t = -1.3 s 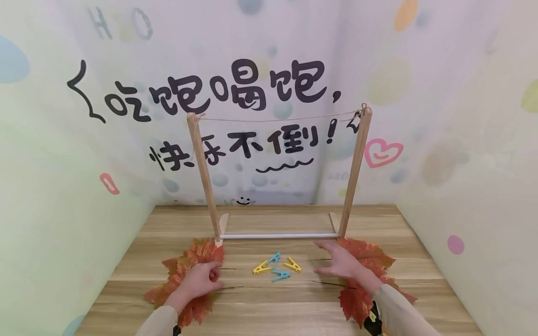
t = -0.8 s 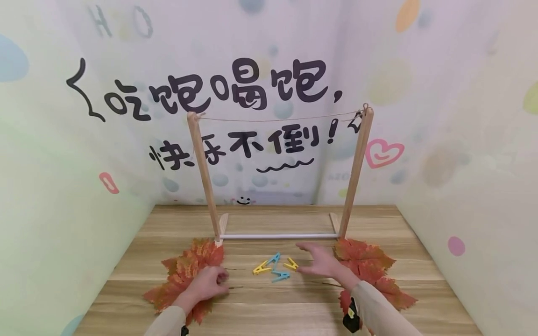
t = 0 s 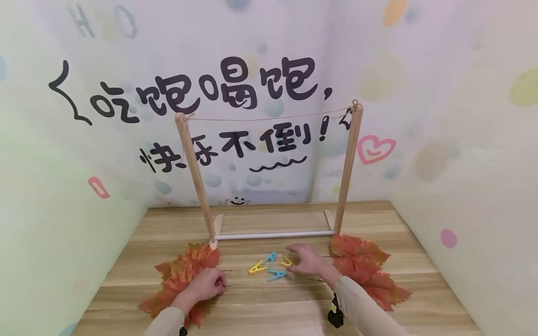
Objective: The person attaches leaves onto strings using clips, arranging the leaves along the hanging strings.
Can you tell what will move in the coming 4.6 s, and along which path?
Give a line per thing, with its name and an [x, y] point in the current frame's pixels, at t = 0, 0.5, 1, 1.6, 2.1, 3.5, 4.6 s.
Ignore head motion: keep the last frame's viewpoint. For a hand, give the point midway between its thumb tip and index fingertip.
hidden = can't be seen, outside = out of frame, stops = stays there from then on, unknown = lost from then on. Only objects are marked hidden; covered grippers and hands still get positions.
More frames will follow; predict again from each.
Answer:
red-orange maple leaf: [172, 299] [185, 302] [187, 293] [194, 254] [205, 213] [216, 185] [220, 176]
yellow clothespin: [286, 262] [286, 262] [286, 262] [285, 259] [285, 258] [277, 228] [254, 143]
left hand: [224, 287] [220, 280] [214, 260] [210, 218] [213, 180] [217, 146] [216, 138]
right hand: [286, 258] [285, 258] [285, 259] [280, 260] [279, 262] [273, 227] [256, 143]

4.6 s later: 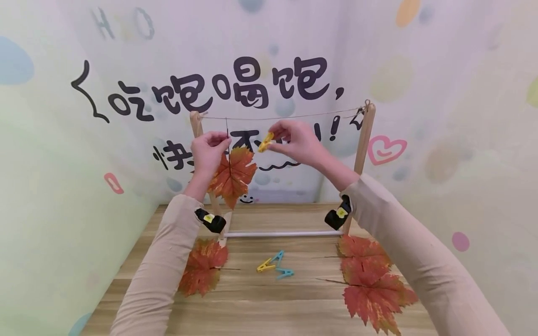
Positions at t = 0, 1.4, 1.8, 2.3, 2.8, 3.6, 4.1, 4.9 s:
yellow clothespin: [266, 142] [233, 110] [233, 109] [233, 114] stops
left hand: [229, 136] [228, 133] [228, 133] [227, 133] [227, 134] [226, 152] [225, 178] [232, 218]
right hand: [268, 142] [238, 105] [236, 105] [236, 109] [243, 113] [279, 161] [295, 185] [298, 221]

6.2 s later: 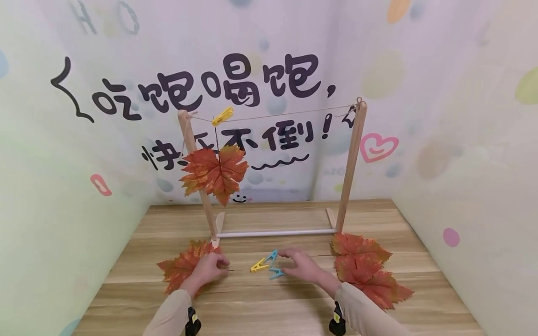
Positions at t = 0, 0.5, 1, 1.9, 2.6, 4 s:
red-orange maple leaf: [186, 266] [185, 267] [191, 283] [195, 267] [205, 259] [248, 231]
blue clothespin: [277, 273] [277, 273] [277, 273] [276, 271] [280, 267] [286, 221]
left hand: [229, 268] [229, 269] [225, 256] [222, 234] [225, 227] [249, 202]
right hand: [278, 260] [278, 262] [274, 265] [269, 274] [273, 269] [288, 216]

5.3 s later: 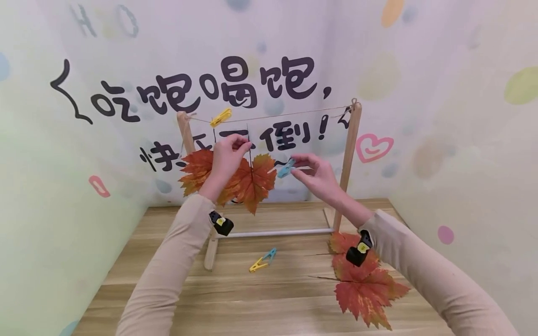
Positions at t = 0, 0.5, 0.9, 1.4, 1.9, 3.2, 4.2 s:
red-orange maple leaf: [251, 181] [253, 173] [252, 172] [255, 172] [254, 171] stops
blue clothespin: [286, 169] [283, 146] [274, 131] [266, 107] [257, 104] [250, 113] [249, 116]
left hand: [250, 143] [246, 134] stops
right hand: [290, 165] [287, 142] [277, 124] [270, 102] [263, 99] [256, 106] [256, 106]

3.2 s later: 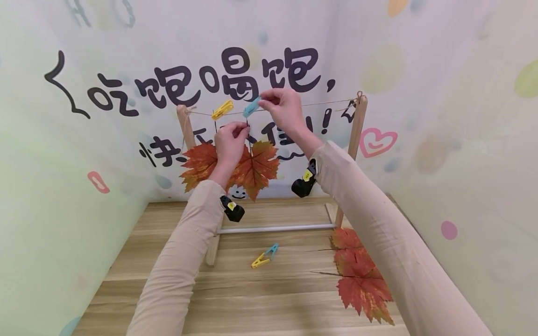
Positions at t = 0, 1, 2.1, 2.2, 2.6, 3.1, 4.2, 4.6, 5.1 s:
left hand: [248, 125] [248, 127] [250, 137] [254, 141] [271, 162] [282, 186] [306, 232] [319, 251] [325, 267]
right hand: [258, 100] [258, 100] [292, 128] [295, 134] [312, 161] [326, 186] [344, 223] [344, 230] [344, 236]

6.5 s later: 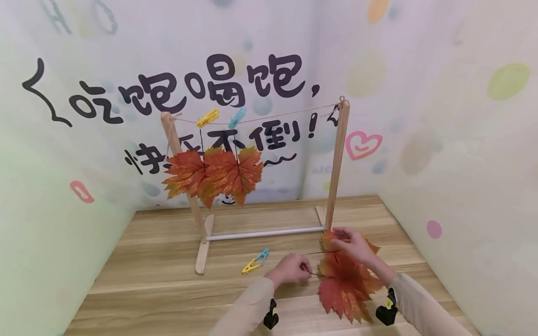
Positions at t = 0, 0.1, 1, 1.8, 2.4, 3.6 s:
red-orange maple leaf: [346, 286] [343, 284] [332, 276] [293, 254] [254, 229] [233, 238]
blue clothespin: [262, 255] [262, 255] [262, 255] [262, 255] [262, 255] [274, 268]
left hand: [310, 275] [309, 272] [309, 243] [284, 220] [251, 200] [234, 209]
right hand: [331, 235] [332, 233] [335, 224] [321, 226] [281, 239] [269, 270]

